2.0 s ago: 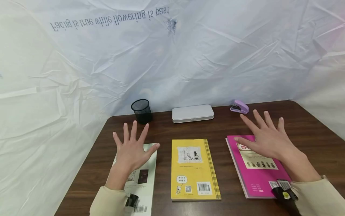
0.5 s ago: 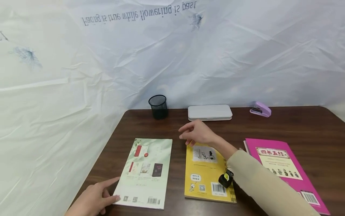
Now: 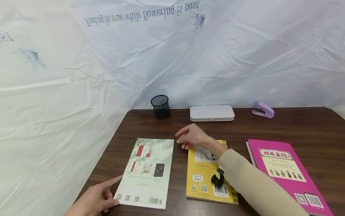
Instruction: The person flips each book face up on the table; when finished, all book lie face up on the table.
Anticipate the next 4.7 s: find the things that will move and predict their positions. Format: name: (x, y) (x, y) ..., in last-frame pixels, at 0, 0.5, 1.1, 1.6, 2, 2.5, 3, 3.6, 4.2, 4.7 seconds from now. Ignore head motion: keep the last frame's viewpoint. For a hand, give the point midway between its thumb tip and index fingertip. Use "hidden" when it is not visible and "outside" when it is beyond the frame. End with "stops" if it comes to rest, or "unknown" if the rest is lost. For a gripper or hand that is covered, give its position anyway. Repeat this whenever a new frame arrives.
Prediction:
left hand: (120, 192) (121, 192) (121, 193) (121, 193) (122, 193) (122, 193) (122, 194) (124, 197) stops

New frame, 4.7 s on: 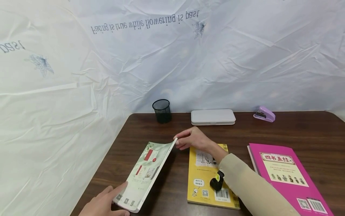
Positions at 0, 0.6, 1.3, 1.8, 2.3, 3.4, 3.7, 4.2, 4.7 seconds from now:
white book with pale green back cover: (147, 173) (146, 172) (147, 164) (148, 159) (145, 156) (146, 155) (148, 155) (153, 154) (155, 157)
left hand: (127, 201) (127, 201) (125, 196) (119, 194) (116, 189) (110, 168) (112, 167) (119, 170) (119, 173)
right hand: (176, 142) (176, 141) (176, 133) (176, 129) (176, 127) (176, 120) (178, 120) (182, 119) (184, 125)

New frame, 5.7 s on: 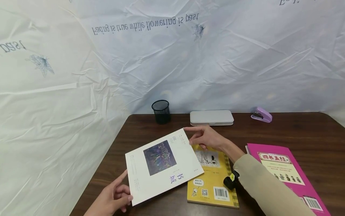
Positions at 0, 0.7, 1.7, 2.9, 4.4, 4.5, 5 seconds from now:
white book with pale green back cover: (163, 166) (166, 170) (166, 173) (167, 174) (165, 174) (165, 174) (161, 173)
left hand: (130, 185) (132, 191) (133, 195) (128, 168) (130, 172) (129, 173) (127, 178)
right hand: (188, 136) (187, 141) (188, 146) (195, 157) (199, 166) (198, 165) (196, 161)

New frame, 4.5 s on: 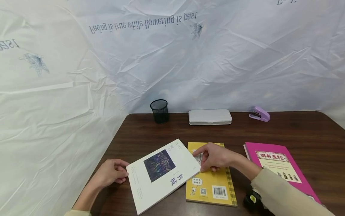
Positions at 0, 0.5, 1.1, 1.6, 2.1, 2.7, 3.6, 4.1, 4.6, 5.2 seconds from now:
white book with pale green back cover: (163, 173) (159, 172) (156, 172) (153, 172) (151, 173) (151, 173) (151, 173) (151, 171) (150, 166) (150, 164)
left hand: (128, 173) (125, 178) (122, 183) (119, 187) (118, 191) (118, 192) (118, 193) (119, 193) (121, 190) (125, 182)
right hand: (197, 165) (194, 160) (192, 157) (188, 154) (185, 152) (185, 155) (184, 156) (183, 152) (178, 152) (175, 152)

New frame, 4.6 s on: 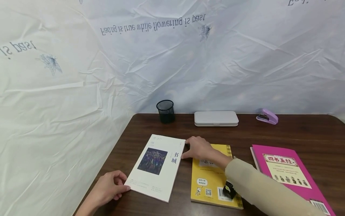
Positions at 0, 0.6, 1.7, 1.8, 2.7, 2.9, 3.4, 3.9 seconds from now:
white book with pale green back cover: (156, 166) (156, 164) (157, 157) (157, 155) (157, 151) stops
left hand: (127, 188) (132, 180) (133, 172) (134, 171) (135, 166) stops
right hand: (184, 152) (181, 152) (180, 145) (180, 144) (180, 140) stops

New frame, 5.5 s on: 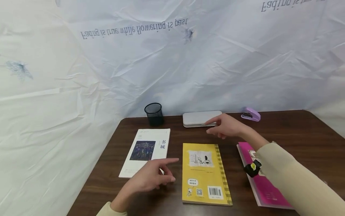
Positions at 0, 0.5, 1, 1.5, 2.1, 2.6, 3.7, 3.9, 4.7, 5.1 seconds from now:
yellow book with plaid spine: (204, 172) (204, 172) (204, 172) (204, 172) (204, 172) (203, 171) (201, 166) (201, 166) (200, 157) (200, 151)
left hand: (178, 171) (189, 184) (189, 187) (188, 185) (188, 186) (188, 187) (188, 184) (187, 184) (184, 177) (183, 170)
right hand: (207, 130) (219, 144) (220, 148) (219, 149) (221, 147) (220, 144) (221, 142) (221, 142) (224, 136) (226, 131)

